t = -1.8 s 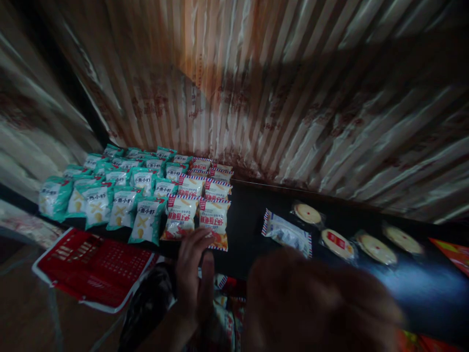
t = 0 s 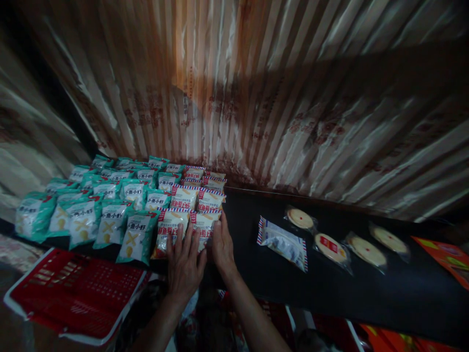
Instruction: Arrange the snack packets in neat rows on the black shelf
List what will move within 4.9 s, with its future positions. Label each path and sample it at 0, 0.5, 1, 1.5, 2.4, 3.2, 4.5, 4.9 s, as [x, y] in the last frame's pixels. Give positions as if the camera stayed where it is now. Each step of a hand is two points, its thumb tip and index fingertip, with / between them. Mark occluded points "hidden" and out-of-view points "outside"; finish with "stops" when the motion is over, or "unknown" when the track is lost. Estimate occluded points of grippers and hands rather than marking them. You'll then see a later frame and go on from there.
left hand: [201, 250]/[199, 230] [202, 249]/[197, 228] [201, 249]/[196, 228] [200, 249]/[196, 228] [194, 252]/[192, 232] [167, 260]/[165, 238] [213, 348]/[216, 318] [209, 349]/[207, 316]
right hand: [220, 221]/[222, 210] [234, 206]/[225, 199] [236, 200]/[226, 196] [231, 191]/[220, 192] [217, 245]/[221, 231] [206, 247]/[217, 230] outside/[223, 324] outside/[215, 342]

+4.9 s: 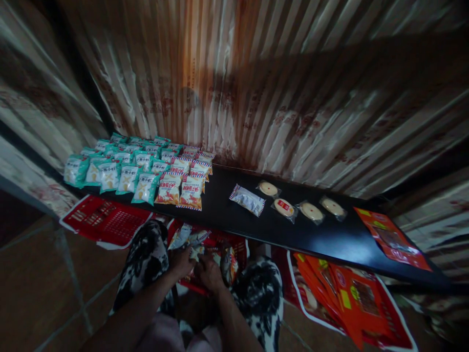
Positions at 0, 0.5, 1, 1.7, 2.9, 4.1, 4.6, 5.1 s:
cream and orange snack packet with striped edges: [196, 253] [192, 259] [189, 262] [192, 259] [196, 259] stops
left hand: [193, 260]/[193, 245] [191, 255]/[192, 246] [189, 249]/[188, 249] [187, 241]/[185, 244] [195, 245]/[195, 248] stops
right hand: [200, 265]/[197, 256] [199, 261]/[196, 254] [196, 258]/[197, 250] [192, 261]/[197, 246] [206, 248]/[198, 248] [208, 246]/[198, 249] stops

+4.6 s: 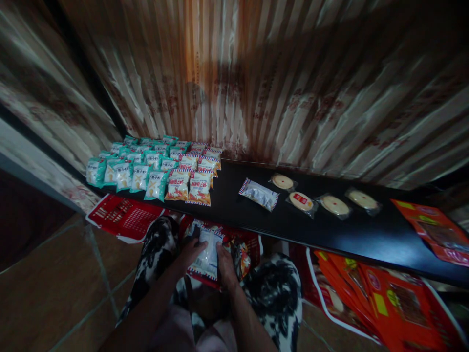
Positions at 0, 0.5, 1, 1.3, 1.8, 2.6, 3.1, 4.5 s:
cream and orange snack packet with striped edges: [207, 252] [207, 252] [208, 251] [208, 252] [208, 250] [213, 246] [214, 252] [221, 236]
left hand: [208, 241]/[206, 243] [208, 241]/[206, 244] [208, 238]/[203, 244] [207, 239]/[204, 246] [209, 243]/[206, 244] [210, 244]/[207, 239] [211, 248]/[210, 239] [217, 231]/[217, 232]

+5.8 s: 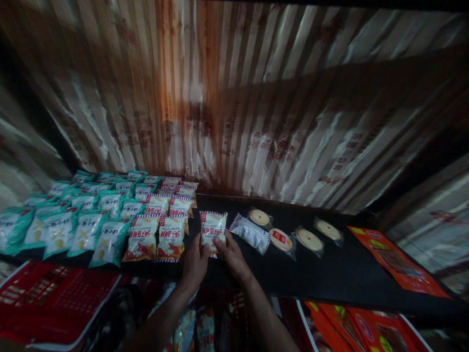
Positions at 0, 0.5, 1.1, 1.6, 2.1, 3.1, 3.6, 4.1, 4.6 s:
cream and orange snack packet with striped edges: [213, 232] [212, 223] [212, 215] [213, 209] [212, 201] [206, 198] stops
left hand: [205, 244]/[201, 234] [204, 235]/[199, 225] [205, 229]/[202, 217] [207, 226]/[204, 213] [207, 216]/[206, 209] [206, 212]/[202, 204] [205, 212]/[203, 203] [206, 215]/[207, 206] [209, 236]/[213, 228]
right hand: [218, 237]/[216, 229] [215, 229]/[216, 222] [217, 224]/[219, 213] [217, 215]/[221, 206] [217, 207]/[221, 202] [212, 203]/[212, 198] [211, 204]/[213, 196] [213, 208]/[216, 200] [217, 228]/[214, 221]

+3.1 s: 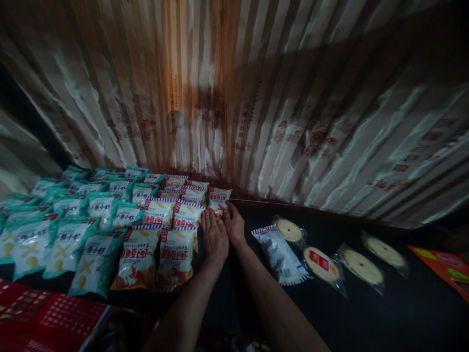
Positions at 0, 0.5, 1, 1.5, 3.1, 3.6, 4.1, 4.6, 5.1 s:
left hand: [218, 222]/[213, 211] [218, 222]/[214, 210] [220, 227]/[220, 214] [224, 258]/[230, 246] unknown
right hand: [226, 209]/[226, 202] [224, 211]/[227, 201] [228, 217]/[231, 206] [234, 246]/[230, 235] outside outside outside outside outside

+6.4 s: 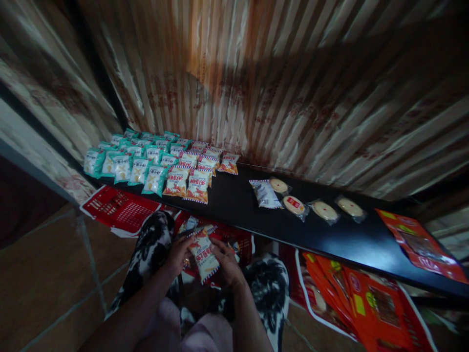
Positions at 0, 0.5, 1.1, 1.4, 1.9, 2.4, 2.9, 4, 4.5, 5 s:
cream and orange snack packet with striped edges: [204, 256] [205, 249] [205, 252] [206, 253] [205, 256] [205, 246] [210, 239] [209, 239] [204, 245] [202, 246]
left hand: [196, 238]/[194, 237] [191, 241]/[188, 241] [189, 235]/[191, 233] [195, 244]/[197, 245] [195, 249]/[200, 247] [195, 243]/[197, 240] [199, 241]/[200, 237] [202, 246]/[202, 238] [205, 244]/[205, 238] [206, 248]/[208, 240]
right hand: [213, 246]/[210, 239] [216, 242]/[214, 239] [217, 243]/[215, 241] [219, 241]/[218, 238] [220, 240]/[219, 240] [224, 240]/[217, 238] [213, 248]/[212, 236] stops

